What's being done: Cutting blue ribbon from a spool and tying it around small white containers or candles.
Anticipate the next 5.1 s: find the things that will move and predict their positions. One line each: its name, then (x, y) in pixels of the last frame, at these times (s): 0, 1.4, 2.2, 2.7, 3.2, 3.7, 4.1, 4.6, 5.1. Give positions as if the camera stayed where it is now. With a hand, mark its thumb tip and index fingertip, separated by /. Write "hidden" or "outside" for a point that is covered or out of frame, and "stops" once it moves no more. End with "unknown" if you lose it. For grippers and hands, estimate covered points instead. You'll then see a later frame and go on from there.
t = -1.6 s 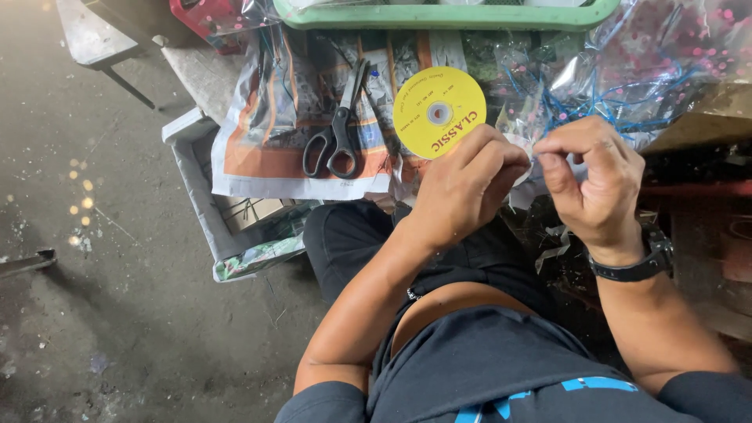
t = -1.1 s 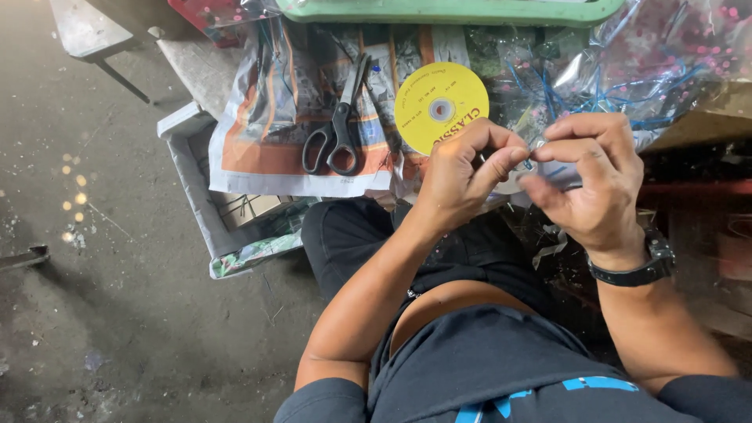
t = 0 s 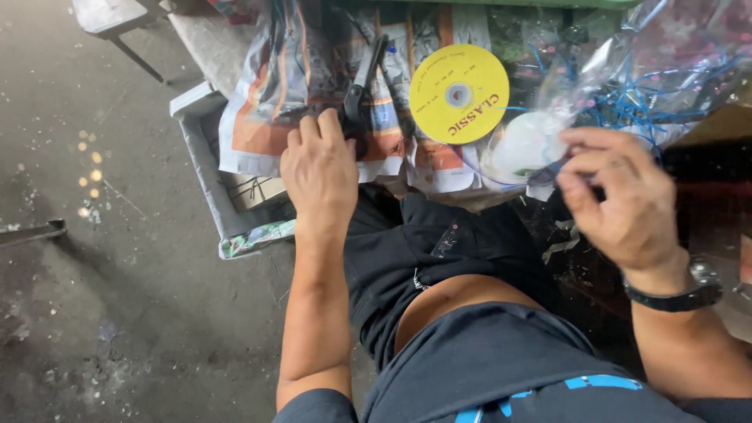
black-handled scissors: (355, 100) (451, 173) (393, 165) (482, 162) (415, 125) (357, 95) stops
white candle in clear wrap: (528, 143) (537, 161) (534, 140) (537, 161) (536, 136) stops
blue ribbon strip: (493, 180) (493, 180) (493, 180) (493, 180) (493, 180) (493, 180) (516, 170) (510, 179) (488, 87)
left hand: (351, 142)/(329, 122) (410, 179)/(439, 153) (358, 200)/(366, 158) (442, 169)/(465, 140) (390, 153)/(390, 134) (353, 142)/(367, 137) (515, 187)/(507, 185) (491, 189)/(491, 175) (452, 93)/(449, 100)
right hand: (567, 173)/(569, 169) (577, 168)/(589, 163) (502, 171)/(513, 161) (585, 177)/(582, 177) (616, 135)/(681, 97) (543, 164)/(594, 108) (534, 176)/(535, 167) (535, 177)/(539, 174) (581, 146)/(599, 103)

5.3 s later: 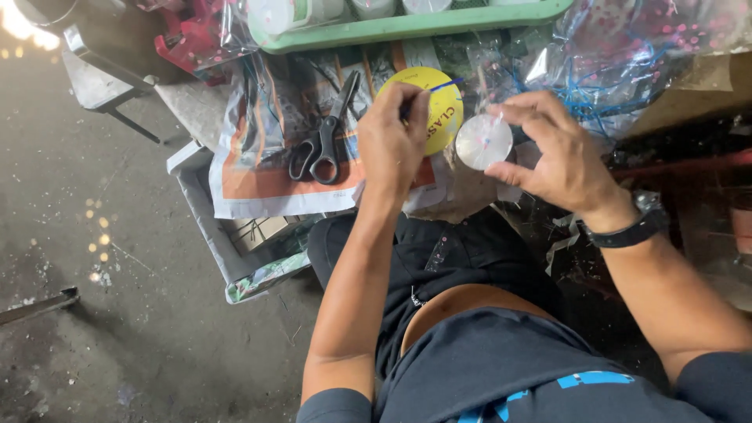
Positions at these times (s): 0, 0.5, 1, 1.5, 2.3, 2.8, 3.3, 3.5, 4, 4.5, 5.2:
white candle in clear wrap: (484, 141) (488, 133) (488, 132) (486, 134) (482, 134) (483, 138) (490, 129) (491, 132) (497, 143) (499, 141) (487, 130)
blue ribbon strip: (442, 87) (484, 105) (449, 103) (467, 108) (494, 112) (487, 124) (499, 142) (492, 132) (474, 131) (503, 118) (493, 123)
left hand: (426, 97)/(423, 104) (472, 107)/(472, 110) (428, 92)/(426, 98) (468, 92)/(472, 84) (456, 105)/(449, 100) (465, 115)/(464, 116) (495, 151)/(490, 146) (497, 149)/(492, 145) (492, 136)/(489, 140) (497, 116)/(491, 118) (482, 125)/(482, 124)
right hand: (489, 176)/(495, 111) (512, 110)/(512, 99) (587, 74)/(643, 4) (499, 89)/(501, 90) (527, 116)/(532, 117) (516, 126)/(518, 120) (511, 134)/(515, 120) (499, 135)/(516, 52) (496, 129)/(495, 123) (510, 117)/(512, 117) (504, 111)/(506, 113)

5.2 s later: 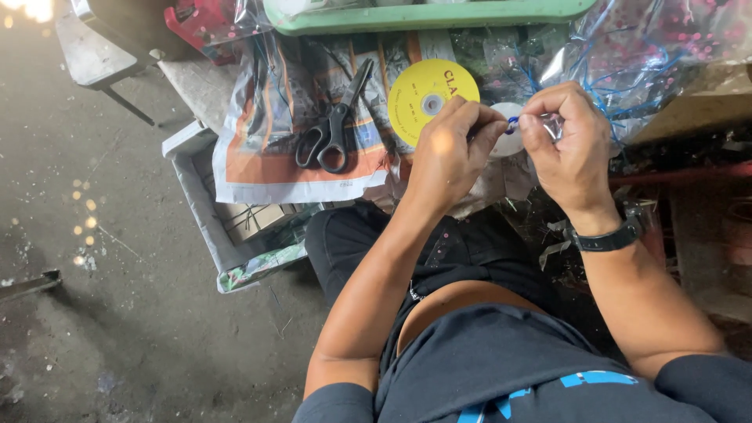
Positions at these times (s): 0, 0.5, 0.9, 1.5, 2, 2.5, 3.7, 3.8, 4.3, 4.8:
black-handled scissors: (336, 121) (336, 121) (336, 121) (338, 113) (361, 179) (477, 200) (511, 185) (507, 185) (466, 114) (362, 97)
white candle in clear wrap: (505, 129) (504, 124) (498, 125) (499, 124) (504, 117) (504, 117) (504, 117) (504, 117) (507, 125) (510, 114)
left hand: (501, 123)/(500, 123) (488, 151)/(484, 153) (502, 162)/(484, 171) (345, 152)/(331, 130) (391, 217)/(392, 172) (492, 233)/(501, 206) (516, 227)/(523, 186) (476, 233)/(506, 169) (431, 129)/(452, 97) (352, 150)/(348, 112)
right hand: (524, 111)/(526, 113) (536, 107)/(530, 96) (512, 104)/(526, 109) (505, 149)/(562, 62) (516, 139)/(534, 130) (539, 133)/(539, 139) (544, 134)/(545, 136) (554, 116)/(552, 106) (533, 89)/(538, 86) (626, 92)/(693, 6)

